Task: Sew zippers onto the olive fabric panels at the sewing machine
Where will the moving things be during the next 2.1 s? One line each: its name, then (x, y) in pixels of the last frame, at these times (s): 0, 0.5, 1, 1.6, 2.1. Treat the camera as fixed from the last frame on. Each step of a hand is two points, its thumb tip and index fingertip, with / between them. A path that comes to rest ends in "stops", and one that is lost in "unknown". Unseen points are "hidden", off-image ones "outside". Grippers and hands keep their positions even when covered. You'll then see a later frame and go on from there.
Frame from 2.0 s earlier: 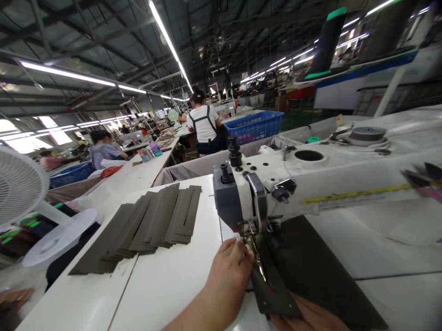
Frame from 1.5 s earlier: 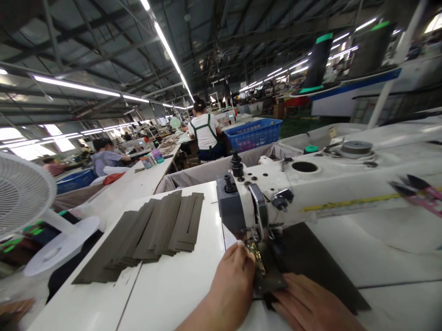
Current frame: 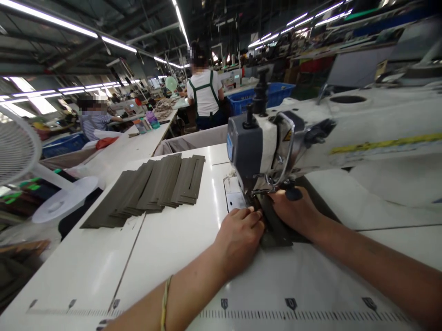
olive fabric panel with gold zipper and facing: (287, 216) (301, 216) (298, 205) (291, 194) (284, 195)
left hand: (262, 231)/(268, 224) (261, 238)/(268, 234) (260, 223)/(263, 225) (252, 210)/(253, 211) (252, 208)/(252, 210)
right hand: (271, 198)/(270, 204) (286, 247)/(263, 240) (283, 230)/(263, 231) (278, 211)/(263, 219) (276, 207)/(260, 211)

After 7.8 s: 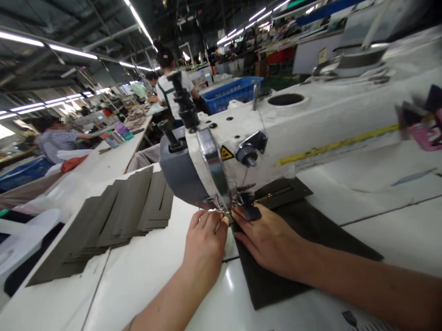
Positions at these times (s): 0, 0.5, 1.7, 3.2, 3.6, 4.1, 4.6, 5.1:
olive fabric panel with gold zipper and facing: (294, 239) (286, 238) (259, 266) (292, 271) (292, 271) (284, 268) (285, 278) (278, 258)
left hand: (227, 224)/(230, 225) (224, 222)/(227, 224) (239, 290)/(243, 276) (236, 257)/(243, 232) (235, 264)/(240, 241) (220, 261)/(231, 234) (230, 254)/(241, 246) (222, 243)/(235, 230)
right hand: (240, 228)/(229, 215) (238, 227)/(225, 214) (291, 287)/(293, 307) (283, 218)/(268, 206) (273, 189)/(276, 195) (247, 240)/(228, 226) (249, 237)/(231, 223) (238, 223)/(223, 219)

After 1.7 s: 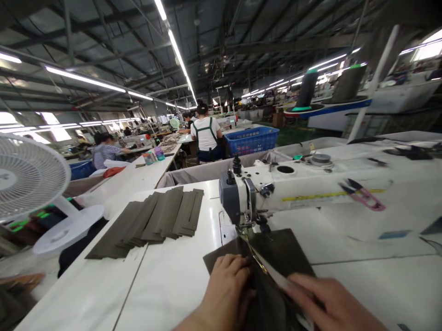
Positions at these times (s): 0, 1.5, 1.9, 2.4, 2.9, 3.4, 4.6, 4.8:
olive fabric panel with gold zipper and facing: (269, 271) (295, 285) (297, 289) (289, 280) (289, 287) (285, 272) (275, 251) (271, 245)
left hand: (253, 291)/(257, 278) (252, 265)/(259, 248) (250, 272)/(255, 256) (239, 267)/(249, 247) (248, 261)/(256, 258) (241, 254)/(252, 246) (245, 245)/(248, 245) (242, 243)/(245, 245)
right hand: (291, 284)/(293, 304) (291, 244)/(279, 234) (284, 222)/(287, 228) (261, 254)/(246, 243) (263, 252)/(249, 241) (255, 239)/(243, 236) (255, 244)/(245, 234) (253, 237)/(245, 234)

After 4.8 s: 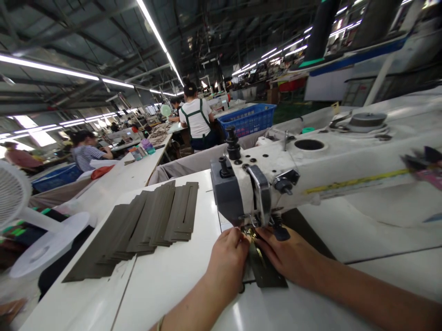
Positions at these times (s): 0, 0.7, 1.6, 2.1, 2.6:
olive fabric panel with gold zipper and facing: (285, 246) (283, 245) (293, 241) (290, 230) (284, 232)
left hand: (247, 246)/(252, 247) (249, 268)/(262, 257) (256, 260)/(259, 264) (251, 245)/(253, 247) (250, 256)/(257, 254)
right hand: (262, 238)/(250, 234) (261, 228)/(262, 233) (281, 265)/(259, 257) (267, 245)/(252, 243) (274, 255)/(256, 246)

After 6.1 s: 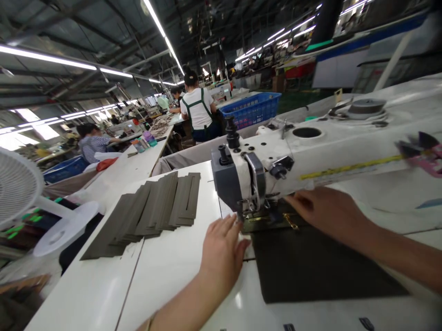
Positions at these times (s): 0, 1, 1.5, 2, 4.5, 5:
olive fabric panel with gold zipper and facing: (307, 253) (303, 251) (304, 243) (302, 240) hidden hidden
left hand: (248, 238)/(252, 231) (247, 229)/(251, 231) (245, 224)/(249, 228) (244, 222)/(246, 227) unknown

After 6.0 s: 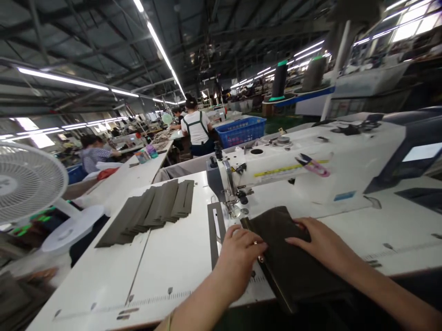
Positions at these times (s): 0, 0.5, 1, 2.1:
olive fabric panel with gold zipper: (287, 257) (306, 244) (328, 257) (285, 243)
left hand: (255, 250)/(272, 250) (269, 247)/(273, 251) (270, 224)/(265, 235) (273, 278)/(252, 222)
right hand: (289, 237)/(293, 225) (321, 227)/(312, 228) (343, 232)/(339, 226) (264, 232)/(252, 219)

